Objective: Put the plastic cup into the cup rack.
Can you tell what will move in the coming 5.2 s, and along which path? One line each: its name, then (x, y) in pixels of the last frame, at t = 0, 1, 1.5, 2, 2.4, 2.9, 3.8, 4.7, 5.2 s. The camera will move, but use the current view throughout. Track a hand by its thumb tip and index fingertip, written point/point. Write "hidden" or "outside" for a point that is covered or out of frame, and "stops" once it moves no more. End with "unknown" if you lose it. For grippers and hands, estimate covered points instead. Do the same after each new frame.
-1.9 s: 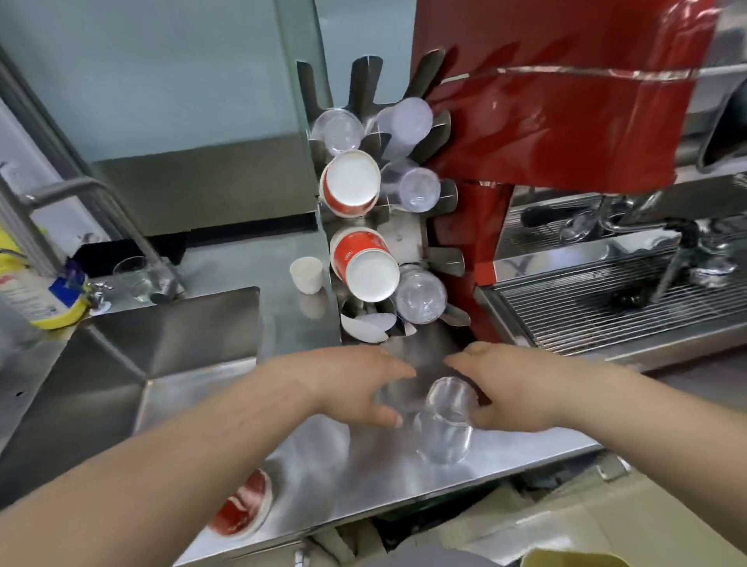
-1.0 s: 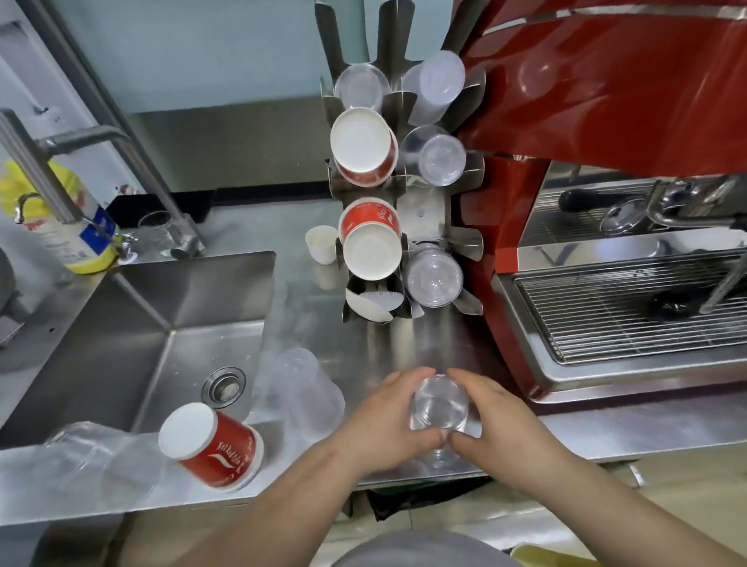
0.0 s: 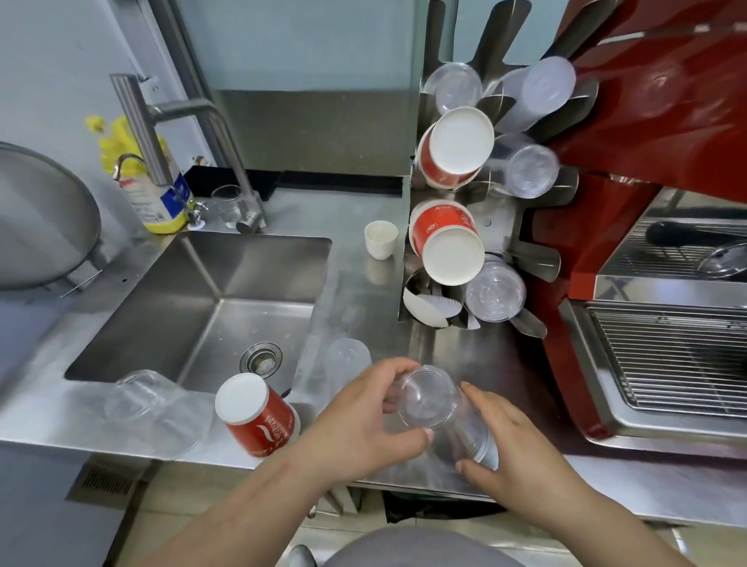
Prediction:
clear plastic cup: (447, 413) (184, 326) (3, 357) (24, 376) (54, 384) (82, 401) (126, 400) (133, 438) (105, 416)
clear plastic cup: (158, 412) (158, 412) (158, 412) (158, 412) (158, 412) (158, 412) (148, 414) (157, 450) (126, 421)
left hand: (431, 432)/(427, 367) (126, 358)/(120, 268) outside outside (43, 399)/(57, 328) (88, 413)/(99, 342) (129, 423)/(134, 360) (131, 471)/(132, 432) (98, 449)/(101, 410)
right hand: (455, 463)/(458, 378) (265, 383)/(258, 290) (101, 402)/(85, 313) (86, 416)/(72, 361) (99, 412)/(76, 361) (101, 422)/(87, 352) (129, 424)/(133, 373) (122, 465)/(116, 405) (94, 449)/(66, 388)

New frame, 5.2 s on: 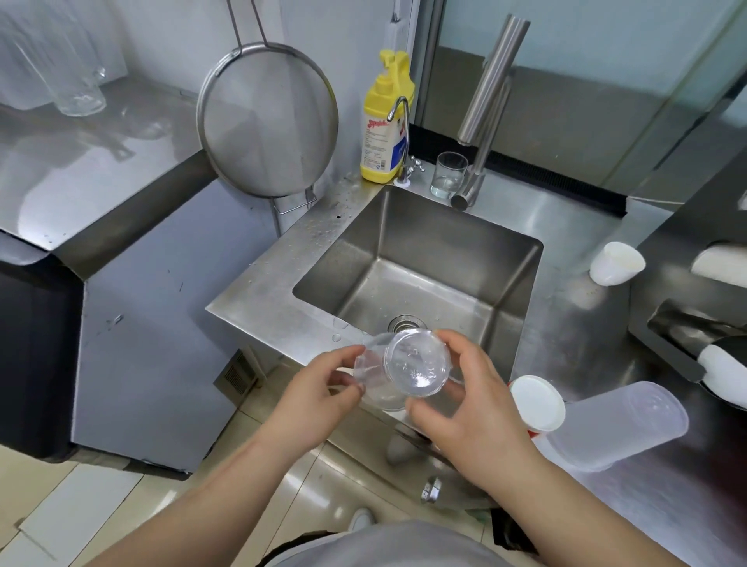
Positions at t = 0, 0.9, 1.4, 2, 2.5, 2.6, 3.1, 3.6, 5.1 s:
clear plastic cup: (403, 367) outside outside outside outside outside outside outside outside
clear plastic cup: (388, 371) outside outside outside hidden hidden hidden hidden hidden
left hand: (358, 386)/(365, 350) (690, 237)/(736, 141) outside outside outside outside outside outside outside
right hand: (410, 402)/(421, 338) outside unknown

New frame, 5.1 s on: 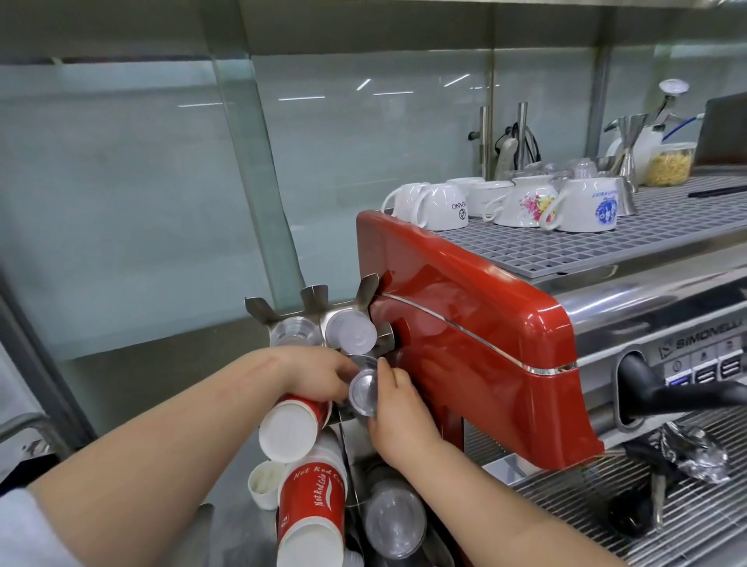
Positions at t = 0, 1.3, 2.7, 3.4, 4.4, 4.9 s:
tall frosted plastic cup: outside outside outside outside (127, 363) (321, 302)
left hand: (346, 398)/(362, 388) (159, 498)/(207, 459) outside outside (208, 346)/(213, 272) (345, 322)/(338, 259)
right hand: (374, 413)/(382, 355) (267, 469)/(272, 447) outside outside (243, 387)/(257, 326) (334, 345)/(353, 294)

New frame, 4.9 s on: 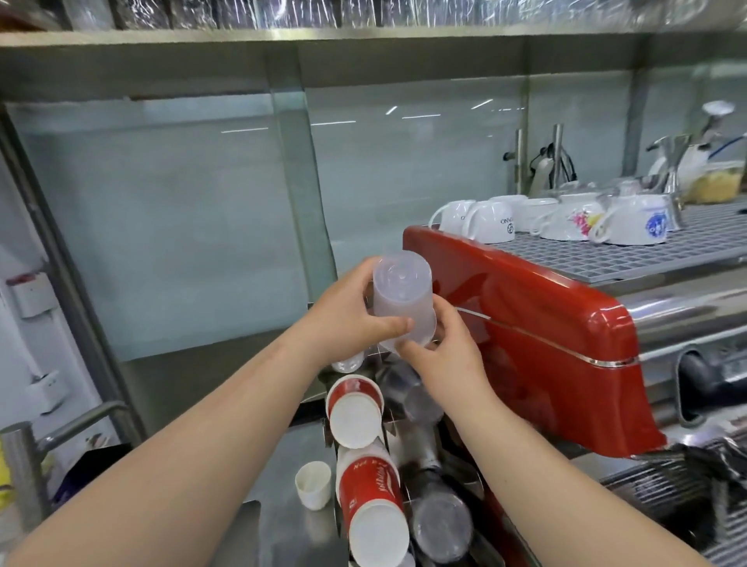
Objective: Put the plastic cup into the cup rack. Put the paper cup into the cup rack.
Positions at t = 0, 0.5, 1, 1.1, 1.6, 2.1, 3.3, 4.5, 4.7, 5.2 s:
tall frosted plastic cup: (404, 298) (404, 308) (401, 307) (403, 310) (408, 313) (406, 319) (401, 335) stops
left hand: (412, 321)/(406, 265) (408, 327)/(410, 280) (408, 319)/(403, 273) (408, 324)/(406, 278) (410, 331)/(411, 282) (401, 304)/(412, 296) (395, 335)/(394, 323) (216, 450)/(240, 422) (138, 529)/(181, 486) outside
right hand: (397, 343)/(414, 298) (392, 338)/(410, 302) (403, 340)/(418, 302) (403, 340)/(416, 303) (414, 343)/(425, 300) (414, 335)/(419, 293) (416, 344)/(410, 312) (293, 368)/(285, 349) (202, 455)/(202, 421) outside

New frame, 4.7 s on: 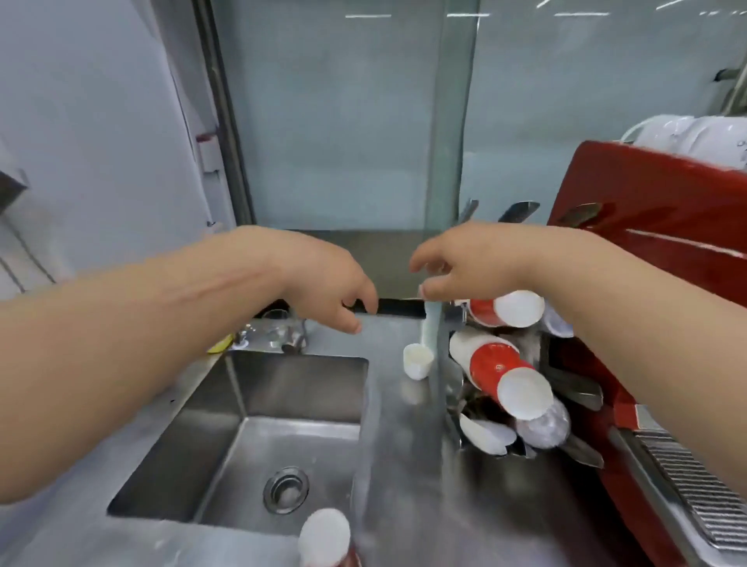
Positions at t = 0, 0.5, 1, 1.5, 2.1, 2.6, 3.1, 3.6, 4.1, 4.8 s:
red paper cup: (328, 542) (328, 542) outside outside (425, 552) (525, 475) (547, 443) (541, 419) (522, 395) (504, 381)
left hand: (366, 324)/(382, 310) (279, 506)/(303, 466) outside/(313, 527) outside/(320, 552) (356, 560)/(375, 519) (471, 496)/(472, 441) (497, 451)/(489, 389) (496, 435)/(493, 374) (489, 414)/(485, 360) (482, 390)/(473, 345)
right hand: (415, 288)/(404, 267) (331, 501)/(320, 450) outside/(305, 499) outside/(351, 566) outside/(463, 508) (551, 534)/(568, 432) (561, 491)/(595, 405) (549, 454)/(576, 385) (529, 427)/(542, 367) (504, 408)/(512, 361)

